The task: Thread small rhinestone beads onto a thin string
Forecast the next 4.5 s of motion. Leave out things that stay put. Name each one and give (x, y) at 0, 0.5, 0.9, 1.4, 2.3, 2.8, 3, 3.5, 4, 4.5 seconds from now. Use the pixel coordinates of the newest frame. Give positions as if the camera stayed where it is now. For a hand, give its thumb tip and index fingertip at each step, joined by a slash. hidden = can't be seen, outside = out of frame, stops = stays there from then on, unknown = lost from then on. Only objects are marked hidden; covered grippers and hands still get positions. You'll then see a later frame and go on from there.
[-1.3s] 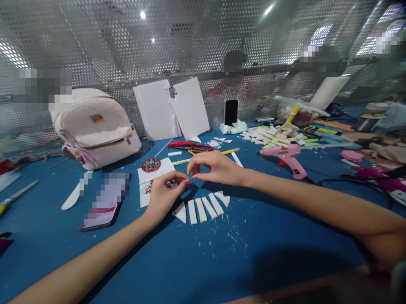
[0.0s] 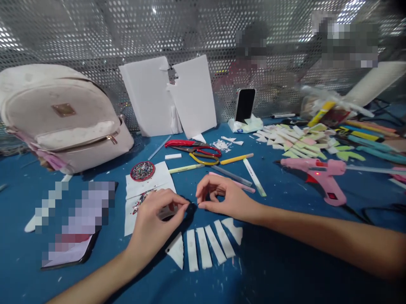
left hand: (185, 204)/(189, 209) (186, 206)/(190, 210) (187, 205)/(190, 210) (189, 207)/(193, 212) (189, 207)/(193, 212) (187, 200)/(193, 202) (195, 210)/(199, 210) (189, 204)/(193, 207) stops
right hand: (198, 205)/(198, 197) (199, 205)/(202, 200) (197, 205)/(202, 202) (198, 207)/(201, 204) (197, 208)/(197, 205) (197, 205)/(198, 206) (197, 205)/(198, 206) (204, 181)/(205, 182) (227, 193)/(227, 193) (217, 191)/(219, 196)

